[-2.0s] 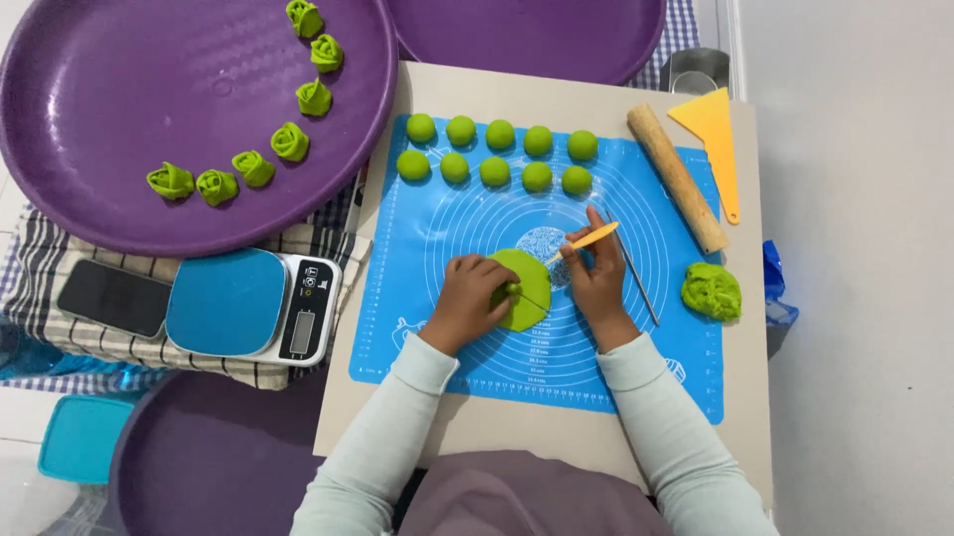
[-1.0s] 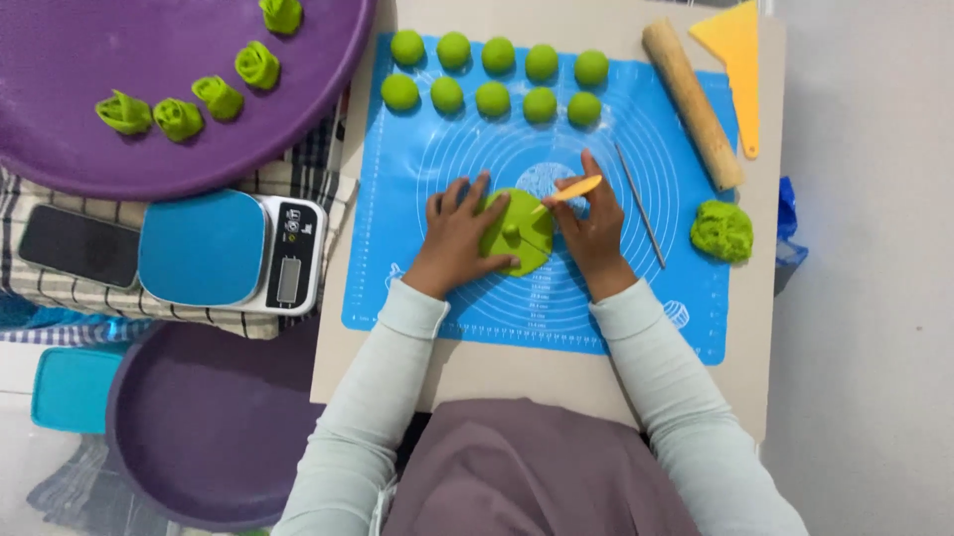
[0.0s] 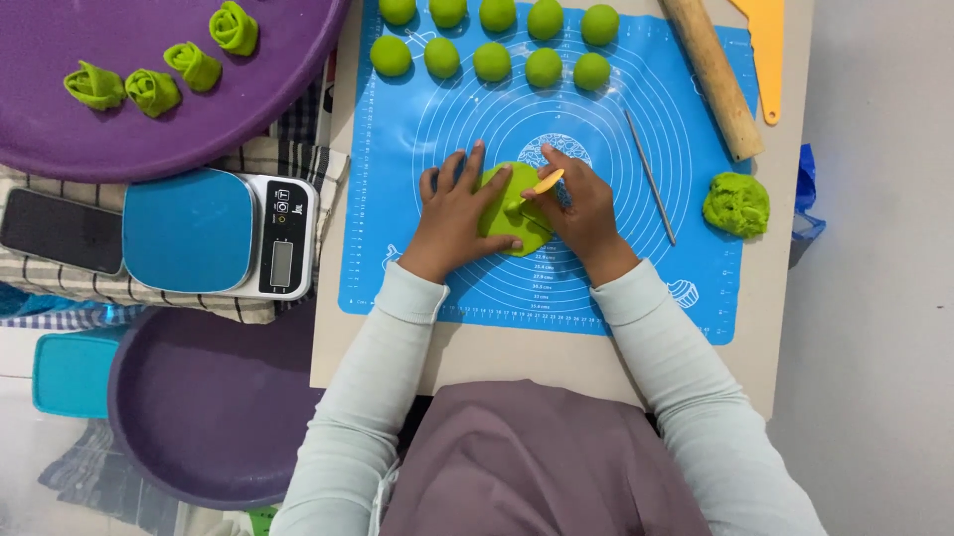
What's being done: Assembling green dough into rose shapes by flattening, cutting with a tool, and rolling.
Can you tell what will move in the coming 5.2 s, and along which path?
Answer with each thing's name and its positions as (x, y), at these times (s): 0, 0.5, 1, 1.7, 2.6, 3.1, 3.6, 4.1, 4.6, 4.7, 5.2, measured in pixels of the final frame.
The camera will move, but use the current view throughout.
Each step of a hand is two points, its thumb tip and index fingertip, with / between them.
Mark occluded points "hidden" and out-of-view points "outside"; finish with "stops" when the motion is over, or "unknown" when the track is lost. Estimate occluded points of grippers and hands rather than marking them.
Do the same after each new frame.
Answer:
small yellow plastic scraper: (544, 185) (548, 178) (579, 138) (521, 169) (507, 136) (470, 153) (449, 159) (442, 176) (458, 201) (452, 198) (465, 200)
left hand: (521, 244)/(510, 170) (520, 246)/(510, 170) (519, 247)/(504, 163) (516, 243)/(485, 156) (517, 244)/(483, 155) (477, 179)/(454, 128) (466, 174)/(466, 169) (466, 192)/(467, 187) (462, 195)/(472, 189) (458, 191)/(464, 188) (478, 213)/(474, 199)
right hand: (526, 190)/(545, 148) (528, 185)/(546, 169) (551, 149)/(582, 138) (509, 176)/(509, 150) (490, 154)/(493, 131) (466, 160)/(454, 144) (551, 134)/(563, 115) (609, 99)/(613, 88) (597, 107)/(599, 92) (598, 107)/(599, 92) (588, 110)/(593, 94)

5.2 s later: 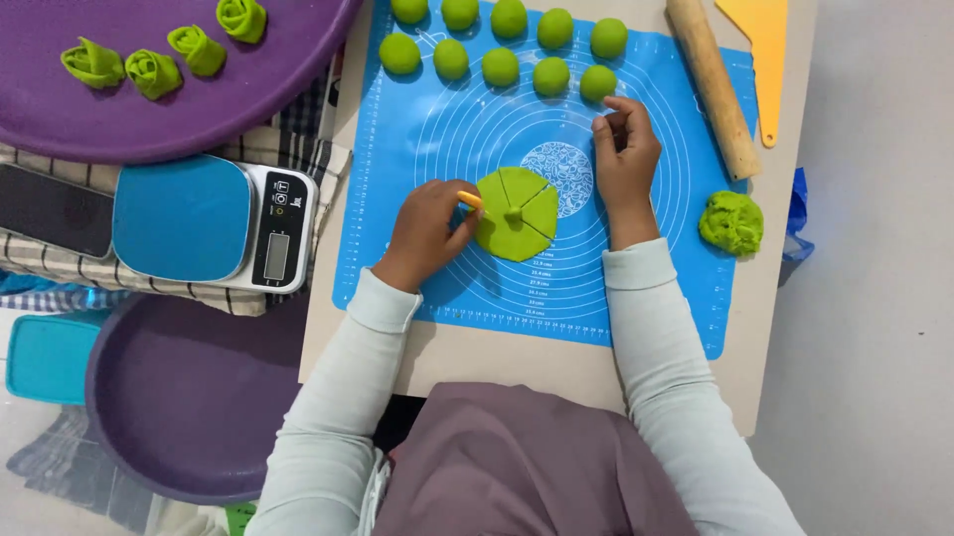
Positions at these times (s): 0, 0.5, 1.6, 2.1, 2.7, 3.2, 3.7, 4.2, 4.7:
small yellow plastic scraper: (470, 199) (490, 197) (475, 192) (443, 186) (536, 233) (533, 233) (519, 233) (511, 290) (639, 241)
left hand: (482, 213)/(479, 199) (496, 210)/(490, 193) (478, 207)/(473, 192) (458, 184)/(452, 179) (448, 179)/(452, 170) (454, 180)/(455, 171) (457, 180)/(457, 172) (460, 181)/(460, 172) (444, 238)/(417, 192)
right hand: (598, 118)/(603, 102) (596, 117)/(600, 102) (590, 122)/(597, 105) (580, 139)/(581, 121) (546, 231)/(554, 221) (527, 236)/(543, 216) (499, 234)/(514, 221) (485, 295)/(488, 278) (620, 242)/(647, 201)

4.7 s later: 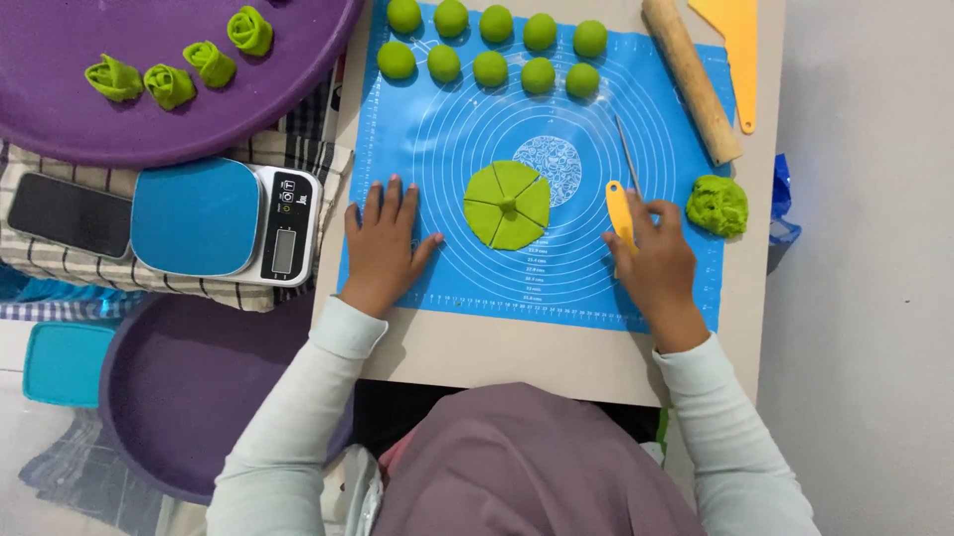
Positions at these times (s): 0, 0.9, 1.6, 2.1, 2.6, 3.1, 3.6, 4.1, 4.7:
small yellow plastic scraper: (622, 223) (626, 198) stops
left hand: (440, 233)/(414, 192) (468, 169)/(471, 158) (474, 176)/(474, 164) (478, 190)/(480, 183) (478, 189)/(482, 190) (478, 201)/(478, 197) (476, 199)/(475, 200) (483, 204)/(481, 186) (481, 204)/(483, 179)
right hand: (608, 231)/(630, 190) (481, 174)/(487, 171) (476, 174)/(483, 173) (483, 178)/(478, 166) (488, 183)/(494, 184) (490, 188)/(497, 187) stops

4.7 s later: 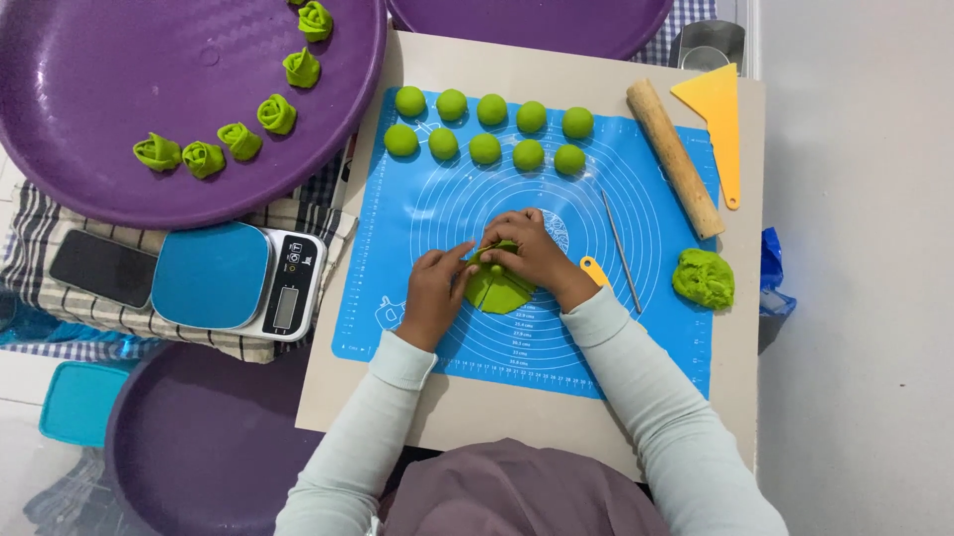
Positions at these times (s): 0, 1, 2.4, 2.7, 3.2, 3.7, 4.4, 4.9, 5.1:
left hand: (471, 266)/(472, 244) (486, 281)/(480, 276) (492, 285)/(486, 284) (494, 285)/(488, 286) (494, 289)/(490, 290) (493, 297)/(492, 295) (495, 300)/(492, 288) (493, 284)/(492, 256) (496, 284)/(493, 254)

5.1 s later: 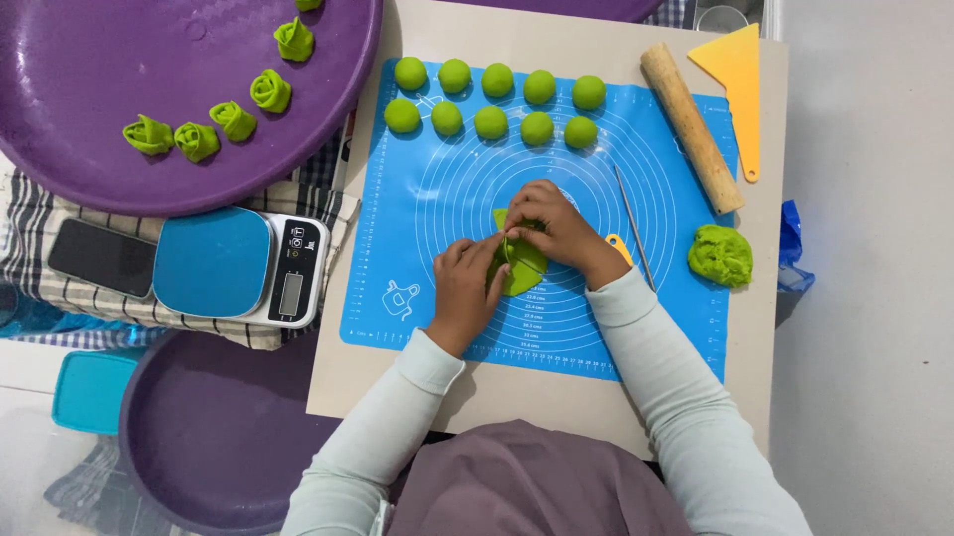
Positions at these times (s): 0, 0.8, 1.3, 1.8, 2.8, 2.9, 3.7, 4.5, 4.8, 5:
left hand: (506, 266)/(503, 235) (510, 259)/(513, 229) (508, 257)/(509, 227) (507, 260)/(509, 232) (499, 265)/(508, 237) (501, 263)/(508, 235) (508, 271)/(510, 234) (526, 233)/(524, 238) stops
right hand: (502, 231)/(506, 230) (517, 235)/(515, 236) (514, 244)/(514, 240) (523, 246)/(512, 247) (546, 244)/(550, 230) (544, 243)/(549, 230) (536, 236)/(536, 234) (526, 247)/(533, 242) (525, 247)/(529, 251) (524, 248)/(530, 250)

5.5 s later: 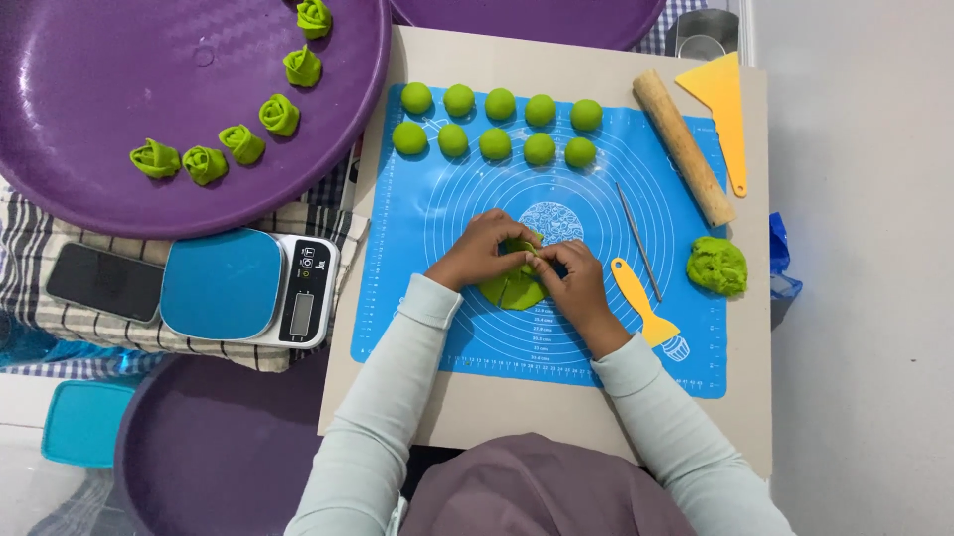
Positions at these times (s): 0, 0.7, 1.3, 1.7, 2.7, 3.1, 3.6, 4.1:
left hand: (534, 255)/(534, 249) (532, 248)/(530, 249) (528, 249)/(532, 245) (520, 246)/(522, 242) (492, 256)/(499, 252) (498, 267)/(501, 264) (501, 261)/(502, 263) (507, 258)/(501, 262)

